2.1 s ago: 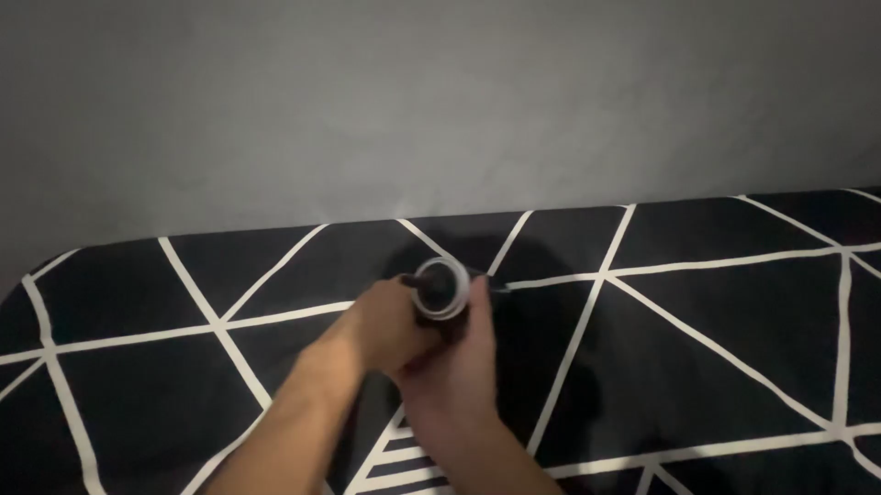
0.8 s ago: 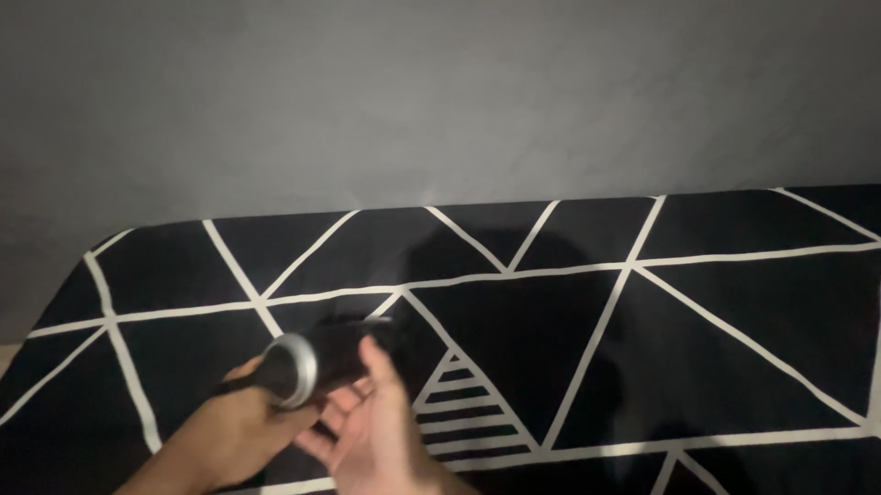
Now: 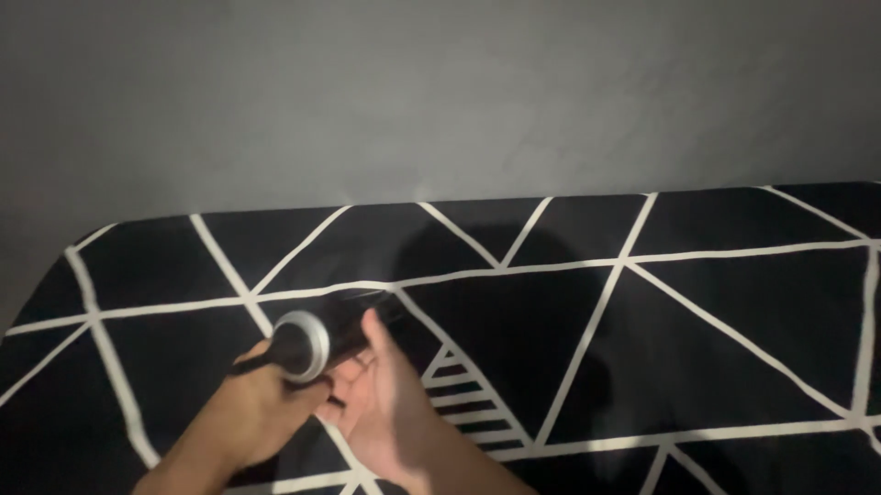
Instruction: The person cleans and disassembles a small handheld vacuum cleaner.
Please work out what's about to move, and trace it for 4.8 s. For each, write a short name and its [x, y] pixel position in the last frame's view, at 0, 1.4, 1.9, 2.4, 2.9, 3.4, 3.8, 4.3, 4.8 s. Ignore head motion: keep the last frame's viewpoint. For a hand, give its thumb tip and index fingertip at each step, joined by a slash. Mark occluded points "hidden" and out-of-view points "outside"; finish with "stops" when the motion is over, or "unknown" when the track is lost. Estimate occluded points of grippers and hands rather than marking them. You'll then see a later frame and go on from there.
black handheld vacuum with silver ring: [324, 338] outside [206, 459] outside outside outside outside outside outside
right hand: [376, 313]/[320, 331] outside [255, 412]/[193, 470] [215, 453]/outside outside outside outside outside/[169, 478] outside

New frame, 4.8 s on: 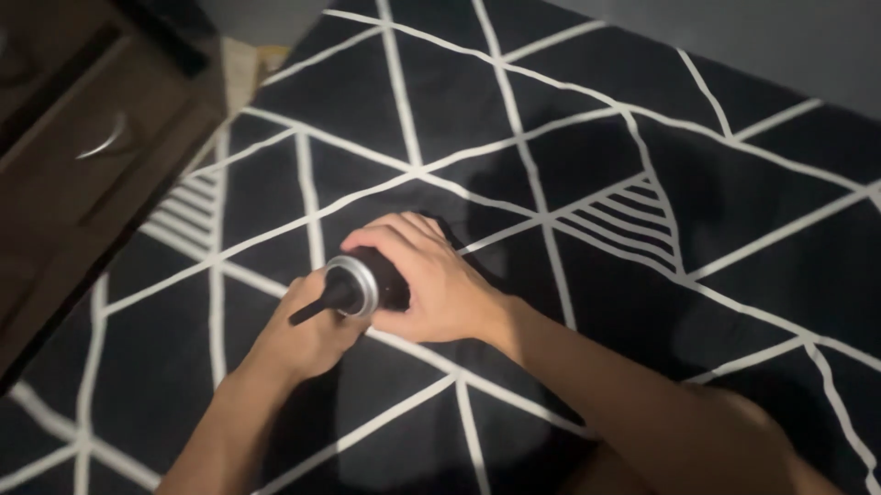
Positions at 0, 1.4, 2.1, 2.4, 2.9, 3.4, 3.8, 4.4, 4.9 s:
black handheld vacuum with silver ring: [369, 282] outside [113, 398] [187, 345] [261, 289] [313, 258] [358, 217] [447, 176] [466, 160]
left hand: [361, 311]/[359, 301] outside [125, 436]/[133, 413] [199, 387]/[199, 365] [262, 329]/[268, 308] [309, 299]/[303, 272] [348, 265]/[343, 247] [430, 213]/[426, 194] [459, 206]/[459, 187]
right hand: [366, 320]/[347, 252] outside [136, 430]/[39, 399] [202, 382]/[128, 346] [273, 326]/[221, 279] [316, 294]/[275, 244] [360, 255]/[329, 199] [453, 211]/[438, 144] [487, 228]/[516, 168]

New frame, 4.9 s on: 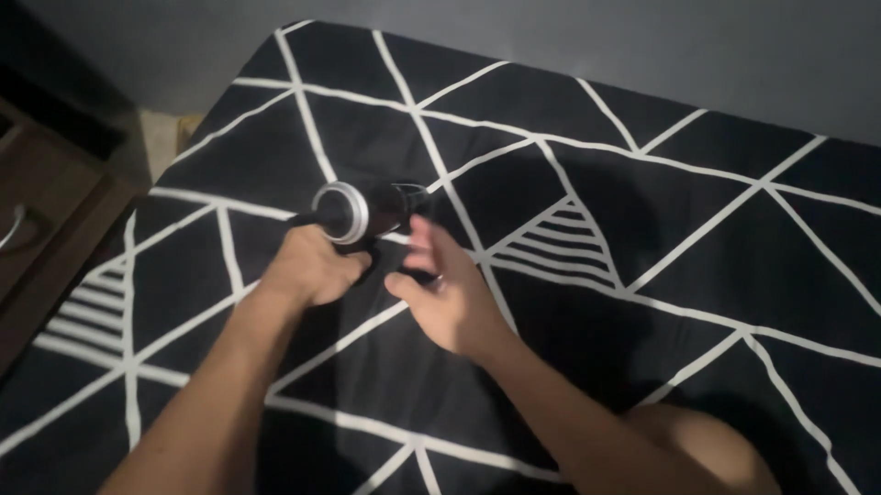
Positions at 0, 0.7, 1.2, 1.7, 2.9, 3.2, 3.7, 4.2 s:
black handheld vacuum with silver ring: [368, 210] [540, 154] [575, 153] [463, 183] [377, 315] [478, 298] [630, 273] [677, 279]
left hand: [366, 256]/[367, 237] [508, 221]/[507, 200] [537, 214]/[530, 189] [447, 234]/[450, 223] [365, 349]/[363, 336] [450, 325]/[449, 323] [578, 300]/[593, 297] [620, 295]/[617, 290]
right hand: [388, 279]/[409, 215] [516, 185]/[493, 184] [553, 178]/[527, 176] [461, 220]/[435, 204] [422, 297]/[354, 313] [521, 290]/[445, 290] [690, 289]/[610, 256] [738, 297]/[657, 237]

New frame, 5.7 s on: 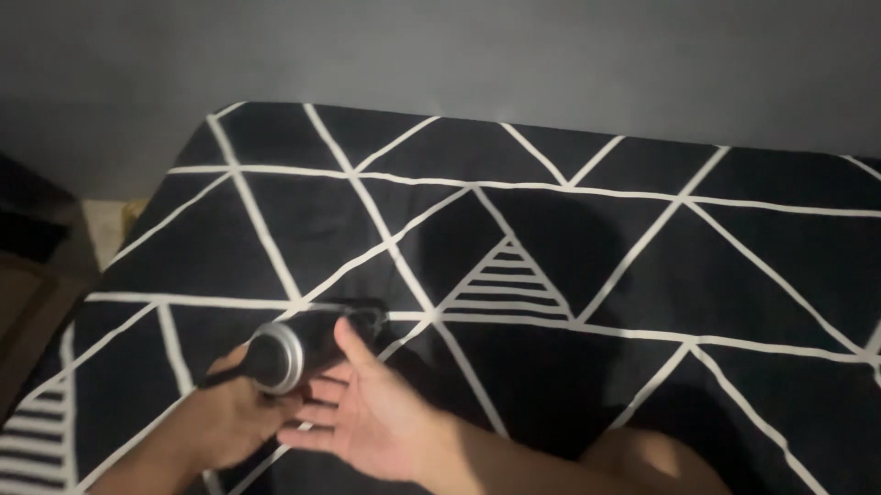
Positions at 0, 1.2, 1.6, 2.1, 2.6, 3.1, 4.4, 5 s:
black handheld vacuum with silver ring: [306, 346] [385, 266] [384, 285] [327, 377] [241, 491] outside outside [196, 406]
left hand: [298, 402]/[286, 387] [388, 312]/[398, 303] [381, 322]/[386, 311] [322, 423]/[320, 402] outside outside outside [205, 458]/[205, 430]
right hand: [345, 322]/[287, 367] [419, 264]/[376, 294] [420, 261]/[367, 294] [353, 346]/[306, 393] [267, 449]/outside outside outside [213, 370]/[172, 420]

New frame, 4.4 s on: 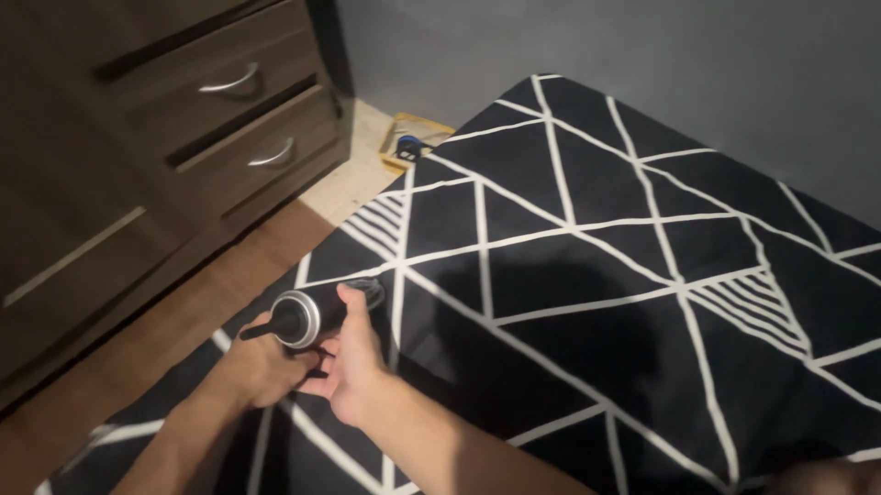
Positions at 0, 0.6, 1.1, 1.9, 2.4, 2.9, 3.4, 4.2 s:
black handheld vacuum with silver ring: [318, 311] [459, 268] [634, 255] [508, 346] [390, 429] [433, 363] [484, 309] [579, 241]
left hand: [317, 355]/[319, 339] [445, 307]/[447, 289] [613, 293]/[621, 273] [504, 381]/[497, 358] [420, 422]/[397, 385] [433, 399]/[423, 371] [478, 347]/[470, 333] [565, 275]/[559, 265]
right hand: [344, 288]/[297, 321] [496, 249]/[441, 268] [678, 243]/[613, 255] [539, 320]/[500, 348] [410, 391]/[385, 409] [460, 335]/[421, 371] [515, 284]/[461, 319] [621, 224]/[561, 244]

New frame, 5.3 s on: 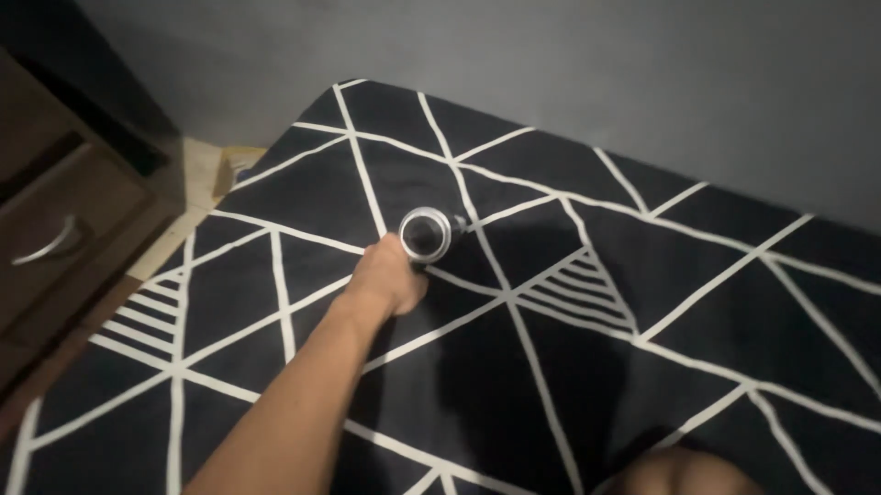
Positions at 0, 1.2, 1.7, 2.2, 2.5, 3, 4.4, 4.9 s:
black handheld vacuum with silver ring: [431, 234] [439, 228] [396, 350] [306, 443] [242, 486] outside outside outside
left hand: [429, 279]/[415, 265] [416, 273]/[415, 260] [375, 399]/[378, 374] outside/[287, 463] outside outside outside outside
right hand: outside/[426, 446] [444, 265]/[431, 220] [396, 390]/[386, 334] [314, 494]/[286, 443] outside/[226, 476] outside outside outside

